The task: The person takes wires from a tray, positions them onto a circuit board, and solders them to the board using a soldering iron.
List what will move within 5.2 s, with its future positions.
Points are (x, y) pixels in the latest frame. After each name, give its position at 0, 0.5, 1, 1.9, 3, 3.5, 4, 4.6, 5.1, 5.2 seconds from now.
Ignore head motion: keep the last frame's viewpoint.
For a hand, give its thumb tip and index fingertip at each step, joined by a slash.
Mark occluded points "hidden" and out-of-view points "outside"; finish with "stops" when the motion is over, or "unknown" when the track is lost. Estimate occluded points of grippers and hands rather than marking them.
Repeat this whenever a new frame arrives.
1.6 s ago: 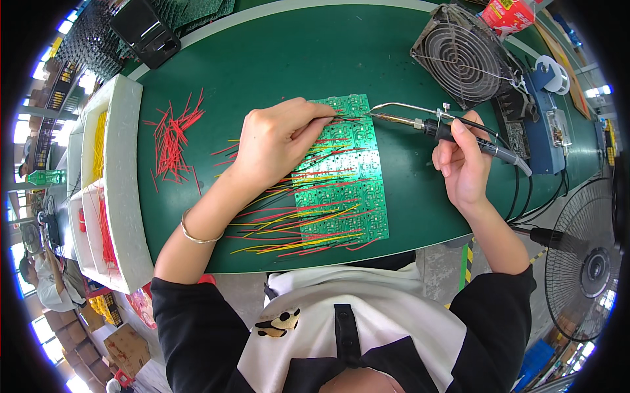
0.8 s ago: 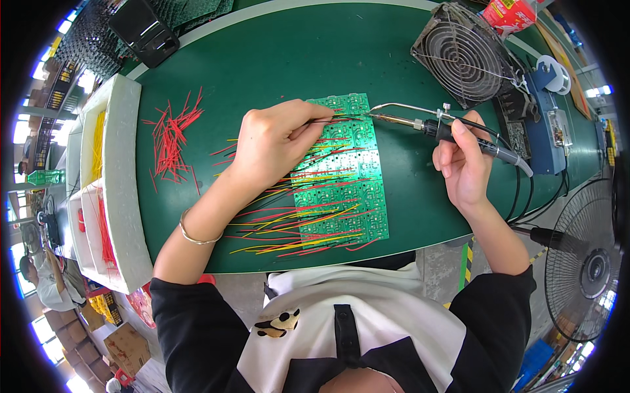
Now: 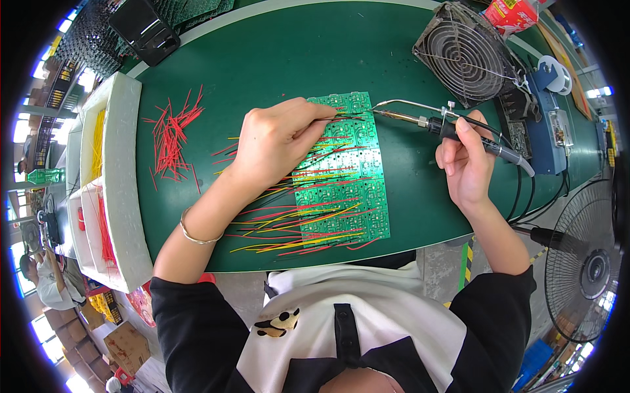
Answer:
soldering iron with solder feed tube: (444, 129) (452, 123) (445, 129) (453, 162) (444, 176) (443, 176) (443, 176) (448, 175) (442, 175) (441, 175)
small bunch of black wires: (337, 117) (338, 114) (338, 115) (342, 138) (346, 149) stops
left hand: (322, 121)/(327, 115) (323, 117)/(330, 108) (328, 121)/(331, 113) (317, 153)/(326, 138) (324, 157)/(343, 142) (324, 158)/(343, 144) (324, 156)/(341, 143) stops
right hand: (462, 119)/(463, 135) (471, 116)/(470, 131) (461, 120)/(462, 135) (475, 160)/(473, 171) (466, 170)/(467, 187) (462, 170)/(463, 188) (464, 171)/(465, 187) (469, 169)/(469, 186) (462, 170)/(463, 185) (462, 168)/(463, 185)

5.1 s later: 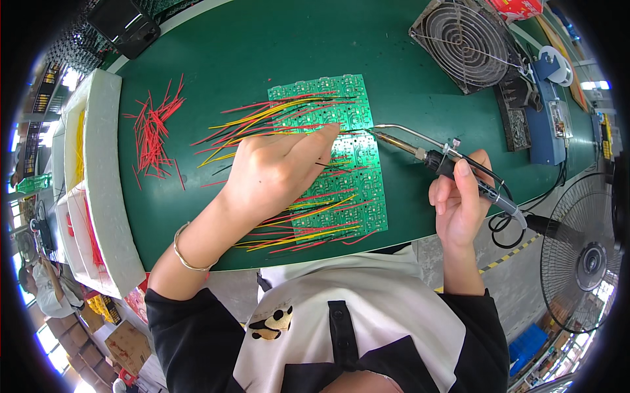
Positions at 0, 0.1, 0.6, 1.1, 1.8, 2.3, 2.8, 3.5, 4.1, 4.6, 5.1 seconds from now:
soldering iron with solder feed tube: (441, 164) (440, 164) (447, 162) (462, 171) (462, 175) (459, 166) (462, 153) (458, 155) (441, 167) (435, 172) (435, 172)
green circuit board panel with wires: (330, 157) (330, 157) (330, 157) (330, 157) (330, 154) (321, 129) stops
small bunch of black wires: (339, 133) (339, 132) (338, 133) (305, 153) (347, 158) (337, 133) (346, 132) (350, 136) (346, 132) (346, 132) hidden
left hand: (318, 143)/(333, 132) (318, 142)/(332, 130) (319, 142)/(331, 130) (292, 158)/(291, 152) (325, 163)/(339, 154) (325, 137)/(329, 132) (329, 137)/(335, 133) (337, 144)/(335, 145) (326, 138)/(334, 135) (326, 139)/(333, 137) unknown
right hand: (463, 159)/(462, 174) (463, 157)/(463, 175) (470, 159)/(468, 175) (485, 171)/(479, 184) (481, 179)/(476, 191) (475, 172)/(472, 181) (473, 163)/(472, 165) (473, 168)/(474, 172) (465, 170)/(462, 182) (457, 174)/(458, 185) (456, 175)/(457, 185)

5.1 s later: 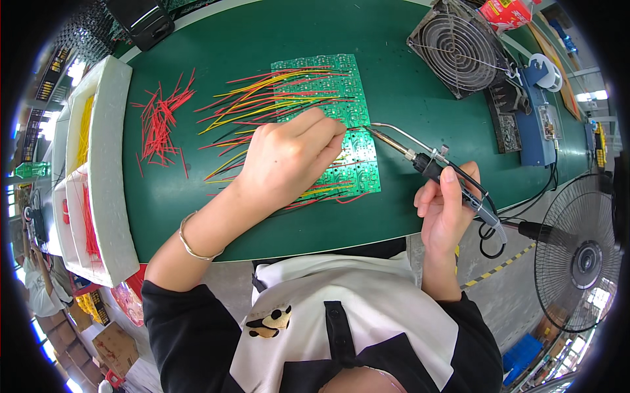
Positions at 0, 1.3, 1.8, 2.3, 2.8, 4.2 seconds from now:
soldering iron with solder feed tube: (429, 168) (436, 164) (466, 152) (471, 152) (467, 152) (435, 161)
green circuit board panel with wires: (324, 125) (324, 125) (324, 125) (318, 102) (316, 97) (316, 97)
small bunch of black wires: hidden (345, 128) (341, 132) (336, 136) (330, 141) (349, 130)
right hand: (449, 170)/(450, 181) (459, 168)/(456, 180) (468, 167)/(472, 155) (477, 167)/(475, 160) (476, 163)/(473, 164) (449, 167)/(449, 173)

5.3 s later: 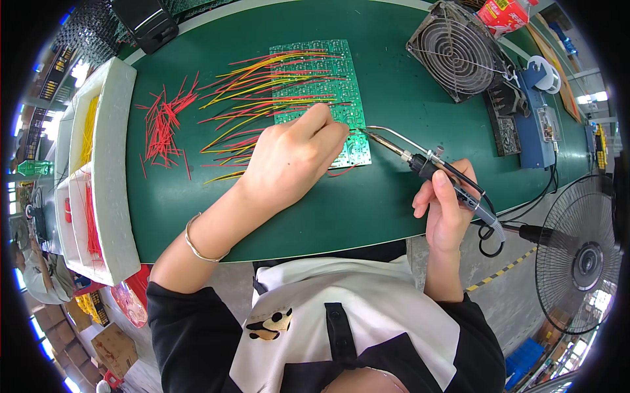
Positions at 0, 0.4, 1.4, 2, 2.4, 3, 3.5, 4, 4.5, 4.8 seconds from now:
soldering iron with solder feed tube: (424, 168) (425, 168) (462, 151) (469, 150) (466, 145) (462, 143) (462, 152) (473, 145) stops
single black wire: hidden hidden hidden hidden hidden hidden hidden (64, 136) (52, 117) (251, 193)
left hand: (331, 139)/(337, 134) (331, 139)/(336, 133) (341, 153)/(335, 125) (349, 170)/(330, 131) (76, 98)/(74, 98) (76, 145)/(77, 144) (54, 146)/(54, 143) (61, 139)/(60, 135) (47, 118)/(50, 114) (230, 187)/(223, 182)
right hand: (442, 170)/(442, 179) (443, 170)/(442, 179) (471, 163)/(469, 161) (482, 157)/(475, 162) (478, 152)/(471, 156) (471, 152)/(467, 153) (473, 160)/(470, 163) (478, 157)/(476, 158) stops

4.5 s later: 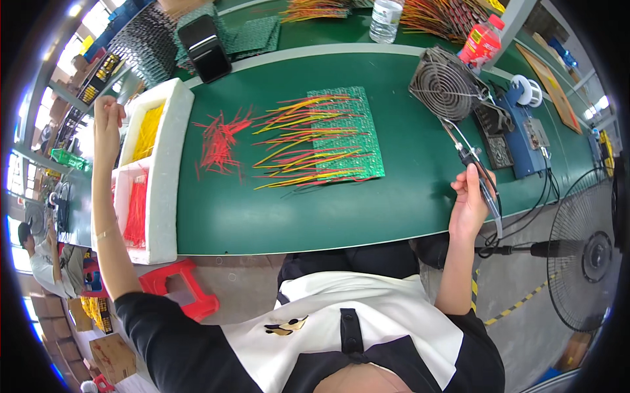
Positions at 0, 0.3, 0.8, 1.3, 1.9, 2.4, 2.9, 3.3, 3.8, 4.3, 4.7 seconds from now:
soldering iron with solder feed tube: (470, 159) (465, 159) (454, 170) (443, 195) (434, 201) (433, 200) (473, 173) (465, 157) stops
single black wire: (118, 106) (300, 182) (366, 178) (368, 177) (368, 177) (367, 176) hidden hidden hidden hidden hidden
yellow wire: hidden hidden hidden hidden hidden hidden hidden hidden hidden (163, 117) (144, 115)
left hand: (114, 105)/(116, 104) (285, 177)/(283, 172) (347, 180)/(349, 175) (358, 183)/(354, 181) (357, 184)/(353, 181) (355, 184)/(351, 182) (354, 181)/(355, 169) (354, 190)/(352, 174) (277, 160)/(267, 136) (166, 118)/(159, 120) (142, 109)/(142, 107)
right hand: (473, 167)/(473, 168) (471, 168)/(472, 169) (458, 176)/(461, 178) (457, 194)/(457, 202) (448, 196)/(450, 206) (448, 196)/(449, 206) (482, 178)/(480, 182) (471, 164)/(469, 167) (476, 163)/(474, 167) stops

